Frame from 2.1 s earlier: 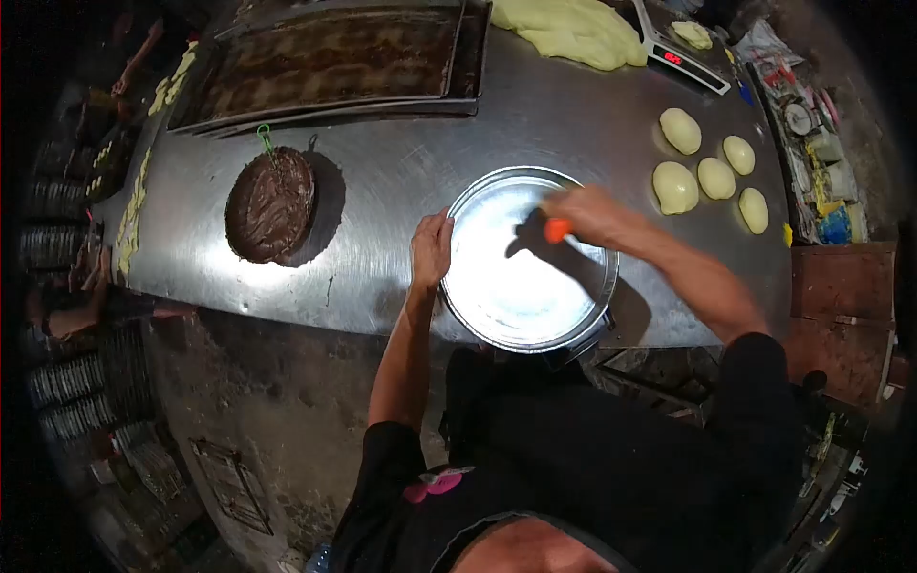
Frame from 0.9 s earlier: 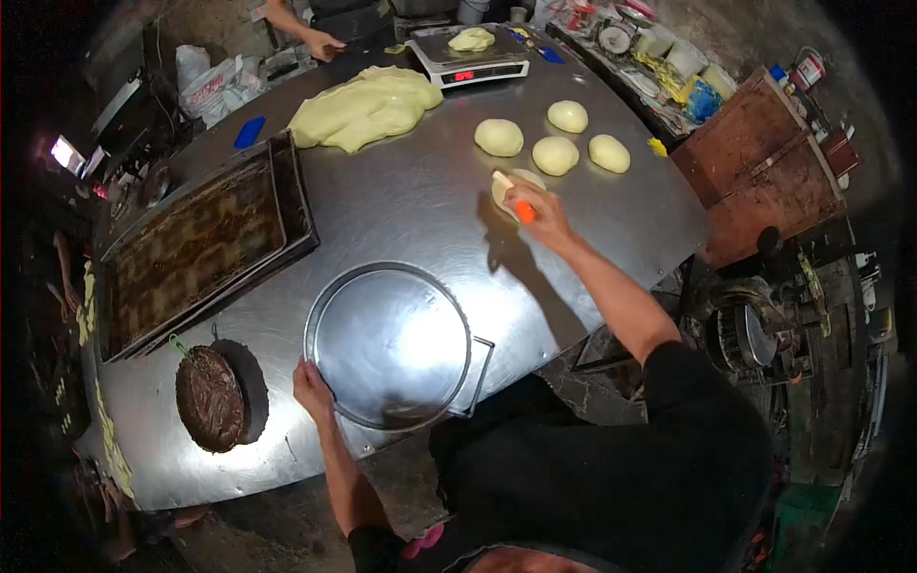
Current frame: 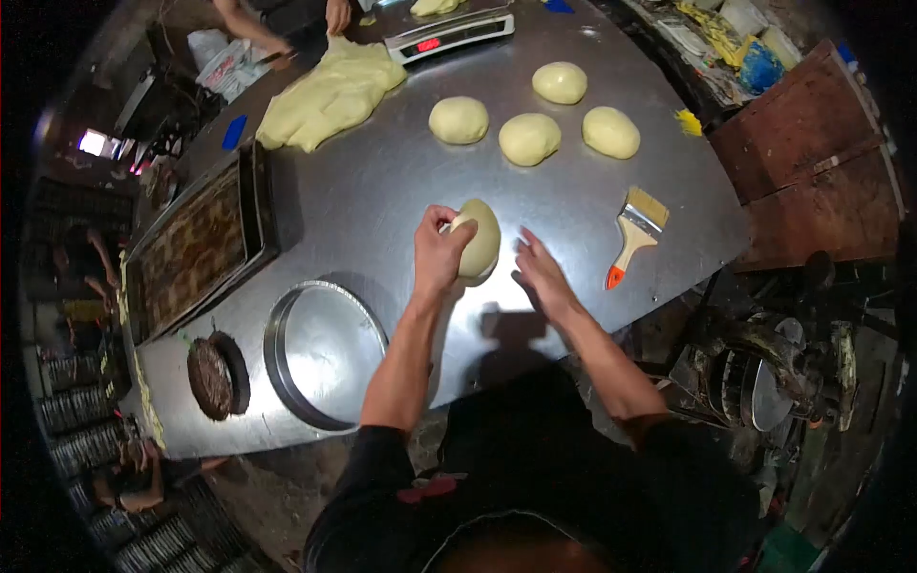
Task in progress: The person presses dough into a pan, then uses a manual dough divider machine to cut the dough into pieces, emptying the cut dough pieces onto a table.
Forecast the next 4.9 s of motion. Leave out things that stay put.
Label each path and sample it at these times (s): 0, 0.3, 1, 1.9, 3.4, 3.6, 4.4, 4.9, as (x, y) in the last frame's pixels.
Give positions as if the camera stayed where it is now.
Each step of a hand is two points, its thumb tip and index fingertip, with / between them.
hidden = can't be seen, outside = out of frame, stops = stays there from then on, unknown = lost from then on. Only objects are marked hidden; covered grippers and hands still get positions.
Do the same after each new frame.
portion of pale yellow dough: (476, 239) (493, 321) (509, 308) (501, 296) (510, 287) (507, 290) (510, 295) (482, 306)
left hand: (470, 225)/(457, 222) (449, 329)/(436, 308) (549, 321)/(535, 277) (524, 364)/(522, 328) (502, 288)/(496, 245) (488, 293)/(481, 251) (493, 244)/(486, 232) (464, 281)/(469, 275)
right hand: (521, 262)/(522, 235) (519, 284)/(531, 276) (500, 293)/(496, 264) (508, 315)/(510, 280) (518, 272)/(517, 236) (532, 278)/(529, 246) (557, 255)/(562, 243) (514, 298)/(523, 281)

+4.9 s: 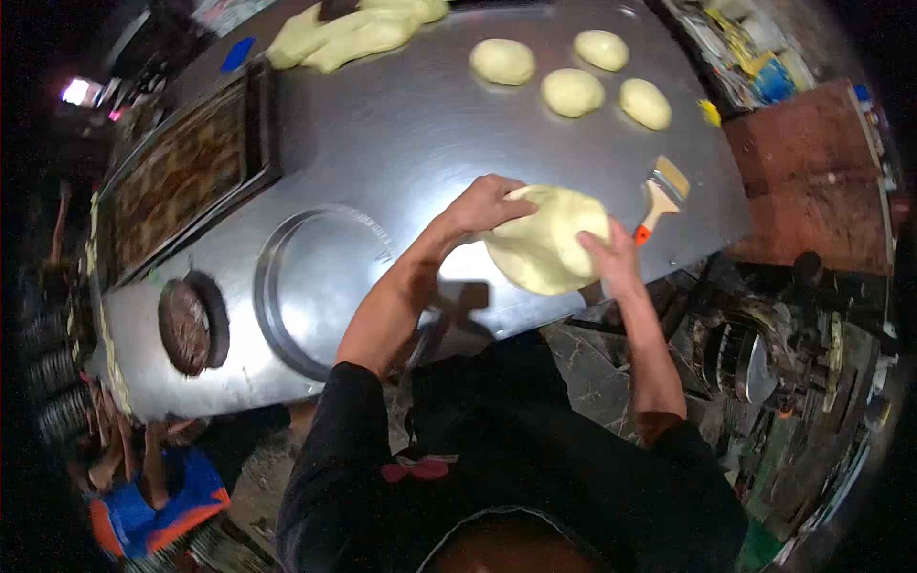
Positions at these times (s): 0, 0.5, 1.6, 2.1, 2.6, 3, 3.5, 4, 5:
round metal pan with handle: (327, 292) (327, 292) (378, 326) (391, 317) (414, 315) (413, 311) (416, 327) (417, 322) (424, 321)
portion of pale yellow dough: (547, 238) (306, 325) (365, 329) (379, 322) (406, 318) (405, 315) (409, 327) (410, 321) (417, 324)
left hand: (532, 210)/(529, 207) (262, 304)/(277, 291) (357, 319)/(343, 287) (365, 320)/(347, 286) (388, 310)/(376, 276) (392, 311)/(380, 274) (404, 310)/(401, 271) (402, 310)/(390, 273) (402, 307)/(386, 270)
right hand: (577, 234)/(580, 220) (331, 293)/(340, 271) (353, 308)/(370, 272) (386, 297)/(399, 256) (395, 283)/(408, 252) (405, 265)/(422, 237) (412, 298)/(428, 261) (420, 286)/(429, 256) (418, 284)/(422, 253)

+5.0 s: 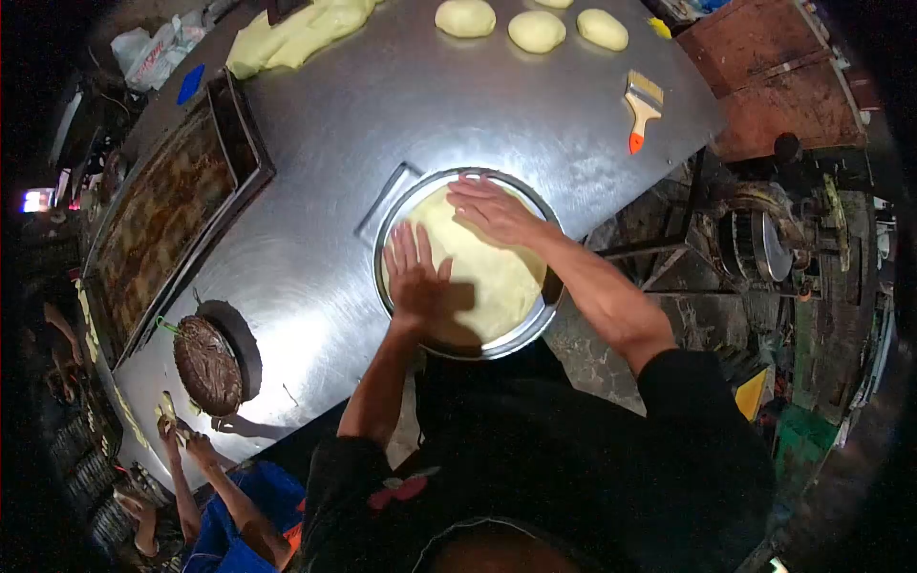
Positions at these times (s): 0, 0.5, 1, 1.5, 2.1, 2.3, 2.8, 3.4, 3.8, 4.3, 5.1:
round metal pan with handle: (468, 264) (465, 265) (470, 257) (454, 271) (455, 278) (454, 280) (458, 285) (469, 278) (478, 276) (483, 263) (495, 248)
portion of pale yellow dough: (467, 264) (463, 263) (467, 258) (449, 271) (453, 277) (453, 278) (456, 284) (469, 278) (477, 274) (484, 262) (493, 248)
left hand: (447, 253)/(422, 219) (465, 237)/(453, 201) (379, 230)/(377, 216) (366, 260)/(360, 241) (428, 254)/(409, 221) (438, 251)/(423, 215) (440, 255)/(426, 220) (456, 249)/(443, 208) (472, 249)/(463, 208) (463, 239)/(445, 204) (406, 216)/(404, 199)
right hand: (460, 222)/(453, 194) (467, 225)/(469, 187) (398, 274)/(394, 230) (410, 254)/(405, 213) (449, 238)/(449, 201) (457, 241)/(465, 207) (461, 249)/(460, 210) (473, 249)/(471, 209) (475, 245)/(483, 205) (490, 226)/(491, 191) (418, 272)/(413, 231)

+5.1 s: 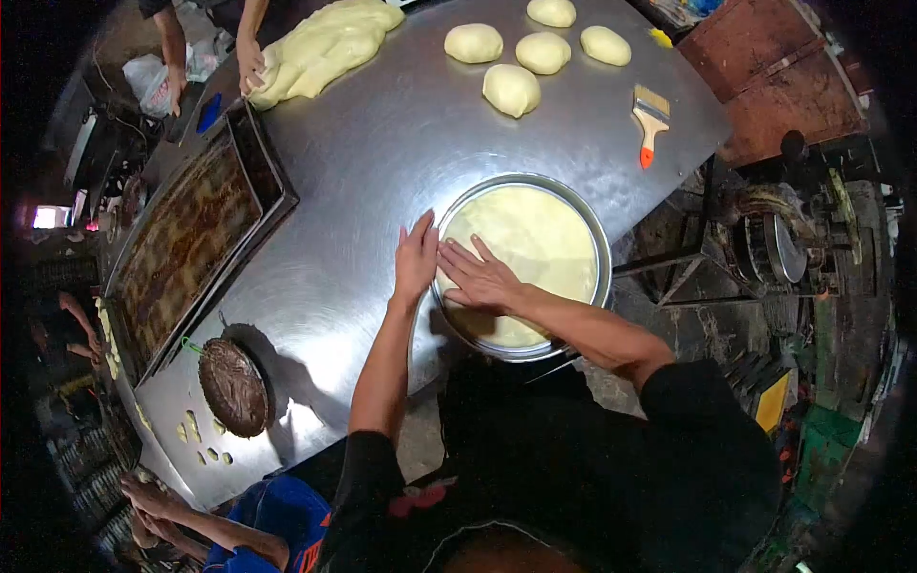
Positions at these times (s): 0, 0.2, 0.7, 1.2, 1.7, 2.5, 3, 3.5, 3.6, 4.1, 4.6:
round metal pan with handle: (521, 266) (514, 267) (516, 279) (502, 271) (544, 286) (709, 294) (742, 258) stops
portion of pale yellow dough: (520, 266) (512, 268) (521, 276) (515, 269) (560, 294) (728, 303) hidden hidden hidden hidden hidden
long metal lever of the dough divider: hidden hidden hidden hidden hidden (839, 158) (869, 206) (895, 264) (870, 292) (787, 295) (772, 300)
left hand: (436, 238)/(433, 222) (434, 236)/(428, 219) (503, 247)/(498, 212) (549, 236)/(540, 196) (501, 361)/(508, 368) (712, 316)/(705, 312) unknown
right hand: (448, 293)/(443, 253) (445, 291)/(436, 255) (512, 235)/(517, 203) (596, 238)/(604, 218) (613, 344)/(614, 337) (721, 346)/(716, 348) unknown

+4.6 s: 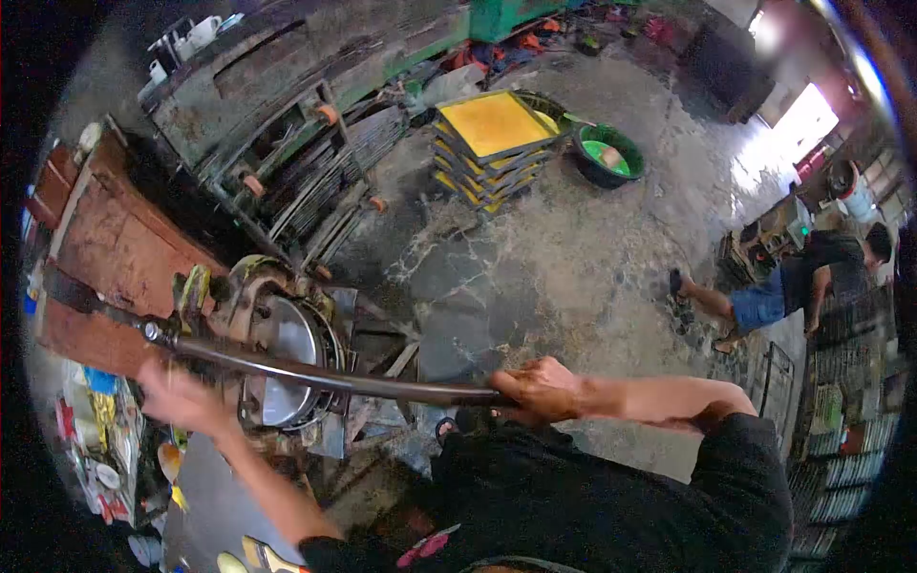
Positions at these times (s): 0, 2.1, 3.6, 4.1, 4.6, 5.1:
round metal pan with handle: (312, 365) (315, 369) (671, 473) (721, 490) hidden hidden
portion of pale yellow dough: hidden hidden (712, 497) (785, 502) hidden hidden
long metal lever of the dough divider: (327, 378) (58, 267) hidden hidden hidden hidden
left hand: (219, 365)/(196, 350) (76, 350)/(63, 321) (689, 398)/(682, 418) (708, 436)/(693, 459) unknown
right hand: (497, 412)/(504, 387) (357, 362)/(357, 379) (676, 556)/(668, 554) (789, 555)/(785, 547) unknown

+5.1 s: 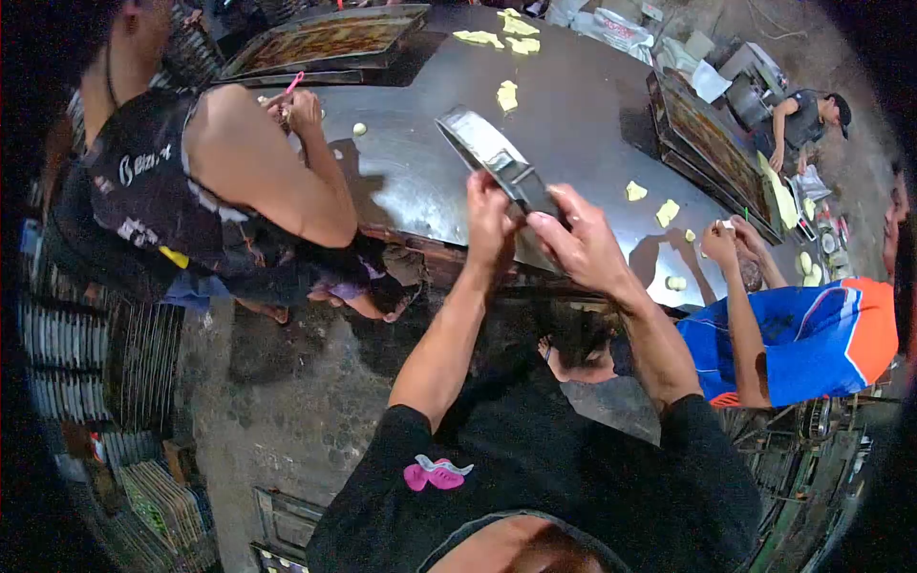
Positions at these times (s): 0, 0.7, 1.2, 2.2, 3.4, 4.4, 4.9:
round metal pan with handle: (487, 155) (458, 185) (456, 185) (456, 74) (431, 98) (484, 81) (577, 94)
left hand: (505, 188)/(499, 172) (400, 247)/(398, 240) (331, 184)/(329, 182) (486, 146)/(483, 141) (392, 128)/(381, 135) (531, 154)/(527, 135) (508, 209)/(507, 198)
right hand: (534, 222)/(532, 210) (440, 266)/(445, 260) (438, 253)/(444, 245) (498, 67)/(515, 74) (461, 127)/(477, 119) (518, 116)/(533, 112) (609, 124)/(613, 133)

